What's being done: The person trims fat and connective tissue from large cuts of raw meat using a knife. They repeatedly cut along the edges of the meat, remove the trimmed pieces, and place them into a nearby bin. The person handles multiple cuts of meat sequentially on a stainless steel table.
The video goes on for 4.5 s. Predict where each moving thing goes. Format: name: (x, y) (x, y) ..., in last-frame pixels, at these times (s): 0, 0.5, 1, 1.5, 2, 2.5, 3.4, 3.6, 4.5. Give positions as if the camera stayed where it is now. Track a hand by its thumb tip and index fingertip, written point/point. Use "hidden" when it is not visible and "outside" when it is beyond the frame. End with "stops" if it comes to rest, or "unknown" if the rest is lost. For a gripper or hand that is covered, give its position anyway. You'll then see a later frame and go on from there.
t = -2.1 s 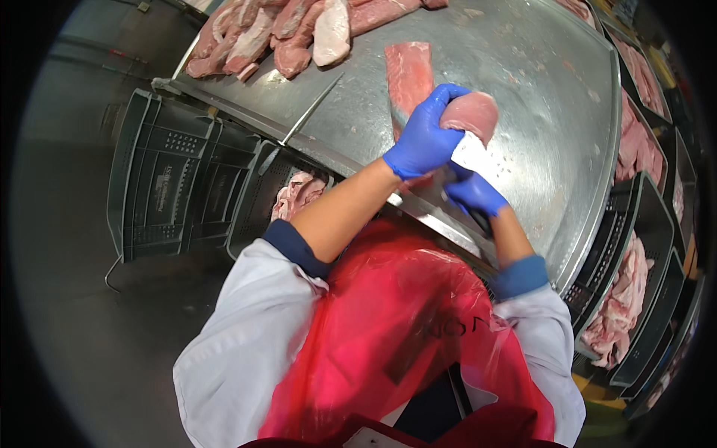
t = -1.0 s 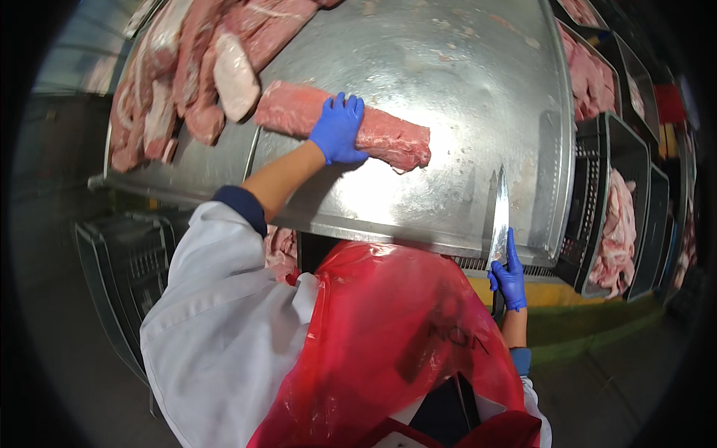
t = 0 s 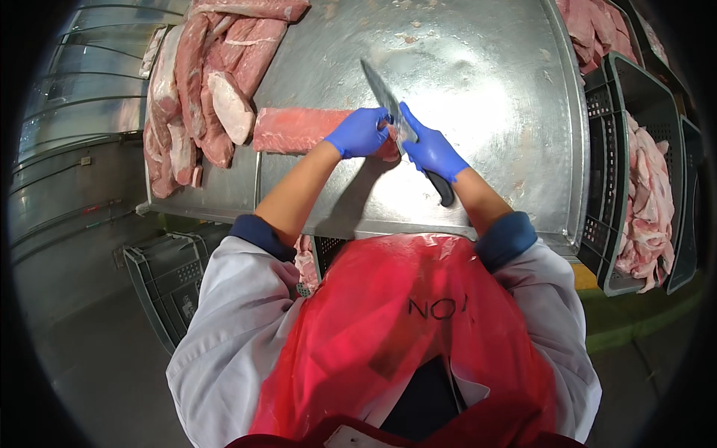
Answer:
large black-handled knife: (403, 125) (404, 179) (381, 140) (396, 107) (401, 105) (370, 125) (369, 129) (367, 142) (344, 113)
long pork loin: (325, 131) (332, 135) (328, 131) (321, 125) (320, 127) (311, 128) (310, 130) (306, 130) (255, 152)
thin pink meat strip: hidden hidden hidden hidden hidden hidden (338, 124) (334, 126) (284, 169)
left hand: (393, 131)/(388, 130) (392, 118)/(384, 113) (381, 107)/(380, 104) (297, 146)/(290, 144) (366, 144)/(356, 127) (362, 137)/(353, 129) (365, 131)/(356, 121) (364, 131)/(351, 120) (283, 214)/(275, 208)
right hand: (408, 144)/(407, 104) (409, 192)/(407, 152) (384, 159)/(391, 125) (395, 128)/(402, 91) (408, 122)/(406, 83) (387, 155)/(378, 119) (384, 172)/(386, 147) (377, 179)/(381, 149) (355, 139)/(348, 103)

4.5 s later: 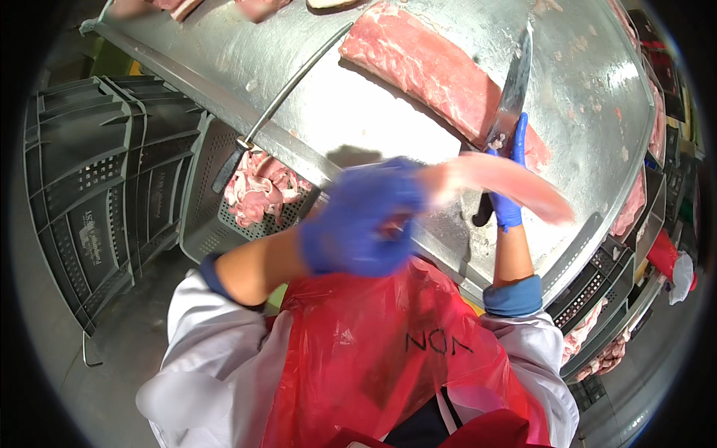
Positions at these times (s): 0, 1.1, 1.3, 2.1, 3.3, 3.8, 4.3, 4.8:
large black-handled knife: (506, 121) (511, 116) (538, 164) (589, 186) (560, 176) (559, 206) (583, 147) (532, 184)
long pork loin: (443, 81) (475, 107) (513, 131) (549, 156) (541, 135) (521, 135) (526, 139) (515, 140)
left hand: (410, 210)/(426, 208) (479, 78)/(480, 86) (525, 146)/(522, 105) (558, 177)/(580, 151) (558, 154)/(576, 122) (543, 159)/(554, 120) (542, 167)/(558, 130) (533, 162)/(554, 127)
right hand: (489, 152)/(520, 120) (500, 127)/(524, 109) (525, 166)/(548, 168) (581, 185)/(597, 186) (559, 179)/(579, 166) (551, 214)/(570, 205) (577, 157)/(592, 142) (522, 198)/(546, 177)

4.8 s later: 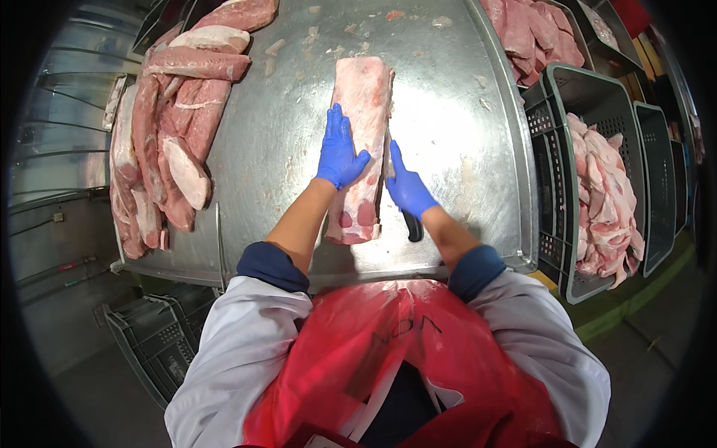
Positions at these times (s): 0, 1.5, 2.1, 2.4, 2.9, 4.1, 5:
large black-handled knife: (391, 162) (420, 107) (442, 152) (449, 164) (496, 214) (466, 131) (458, 242)
long pork loin: (361, 148) (350, 139) (339, 152) (339, 148) (350, 136) (376, 159) (375, 163)
short meat trimming: (389, 112) (358, 68) (251, 292) hidden hidden hidden hidden
left hand: (365, 153)/(344, 116) (363, 82)/(351, 78) (257, 301)/(254, 298) (306, 221)/(275, 197) (344, 183)/(346, 180) (370, 200)/(356, 148) (380, 188)/(363, 150)
right hand: (393, 181)/(399, 143) (418, 126)/(431, 88) (444, 170)/(449, 131) (451, 183)/(457, 143) (490, 232)/(508, 197) (462, 152)/(478, 120) (464, 257)/(476, 221)

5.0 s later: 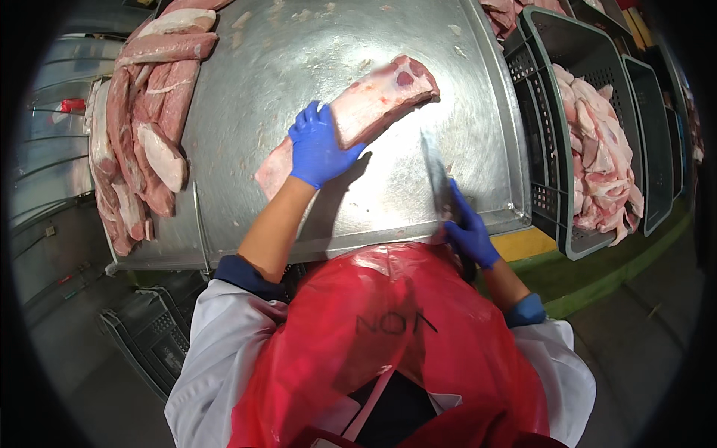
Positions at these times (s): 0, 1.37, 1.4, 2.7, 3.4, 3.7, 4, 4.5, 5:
large black-handled knife: (443, 196) (387, 109) (387, 118) (376, 97) (353, 166) (339, 176) (328, 186) (267, 213) (371, 119)
long pale fat strip: hidden hidden hidden hidden (378, 105) (375, 93) (366, 99) (420, 66) (652, 155)
left hand: (353, 145)/(331, 106) (397, 59)/(396, 61) (395, 57)/(394, 59) (333, 136)/(328, 120) (399, 104)/(387, 94) (385, 95)/(366, 86) (375, 90)/(348, 79) (477, 77)/(448, 43) (608, 200)/(625, 187)
right hand: (450, 212)/(460, 172) (392, 125)/(389, 89) (393, 129)/(389, 93) (379, 115)/(378, 76) (363, 192)/(362, 153) (340, 179)/(332, 145) (336, 201)/(328, 168) (282, 217)/(273, 184) (375, 152)/(383, 111)

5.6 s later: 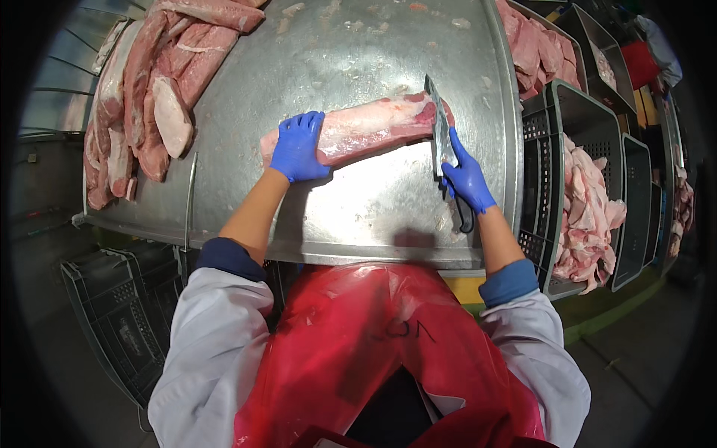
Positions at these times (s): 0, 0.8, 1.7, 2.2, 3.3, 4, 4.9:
large black-handled knife: (441, 148) (428, 158) (480, 187) (432, 128) (393, 144) (372, 194) (303, 163)
long pork loin: (356, 131) (362, 139) (366, 142) (367, 135) (372, 132) (319, 157) (319, 157)
long pink strip of fat and meat: hidden hidden hidden hidden (408, 87) (383, 103) (266, 109)
left hand: (329, 162)/(321, 114) (331, 171)/(329, 121) (439, 144)/(430, 127) (405, 100)/(402, 99) (405, 87)/(405, 86) outside/(372, 7) (275, 108)/(271, 81)
right hand: (444, 162)/(452, 126) (426, 177)/(437, 143) (469, 199)/(494, 175) (428, 137)/(447, 112) (396, 149)/(396, 111) (382, 202)/(377, 164) (305, 178)/(309, 141)

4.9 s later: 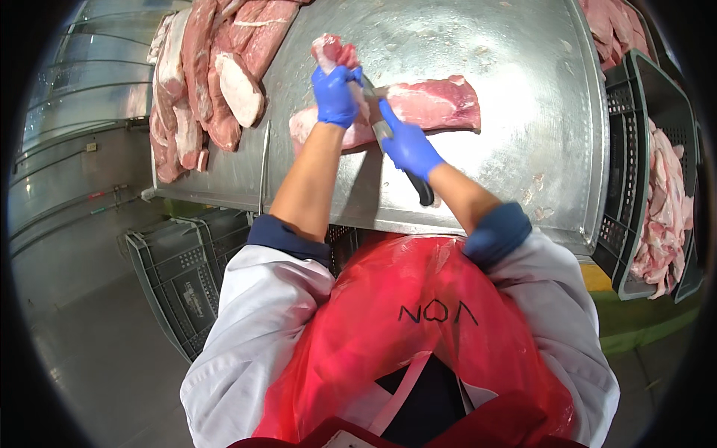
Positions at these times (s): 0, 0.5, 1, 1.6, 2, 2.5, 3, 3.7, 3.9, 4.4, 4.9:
large black-handled knife: (383, 129) (397, 134) (375, 136) (320, 155) (580, 169) (453, 207) (459, 193) (447, 177) (428, 169) (454, 190) (537, 179)
long pink strip of fat and meat: (339, 73) (411, 90) (421, 93) (502, 69) (433, 166) (456, 164) (473, 173) (472, 158) (467, 153) (483, 156) (486, 151)
small meat scrap: hidden hidden hidden hidden hidden hidden hidden (435, 179) (431, 171) (292, 212) hidden
left hand: (349, 72)/(341, 46) (433, 74)/(432, 60) (437, 66)/(433, 54) (566, 57)/(585, 42) (376, 212)/(378, 188) (399, 206)/(392, 200) (342, 186)/(342, 186) (436, 185)/(431, 179) (433, 184)/(432, 176) (298, 215)/(294, 215) (451, 174)/(435, 161)
right hand: (387, 144)/(389, 105) (395, 177)/(401, 153) (372, 159)/(389, 130) (345, 176)/(338, 140) (566, 188)/(588, 157) (469, 217)/(446, 189) (488, 202)/(452, 179) (474, 186)/(446, 162) (455, 178)/(427, 155) (481, 201)/(453, 174) (534, 206)/(551, 170)

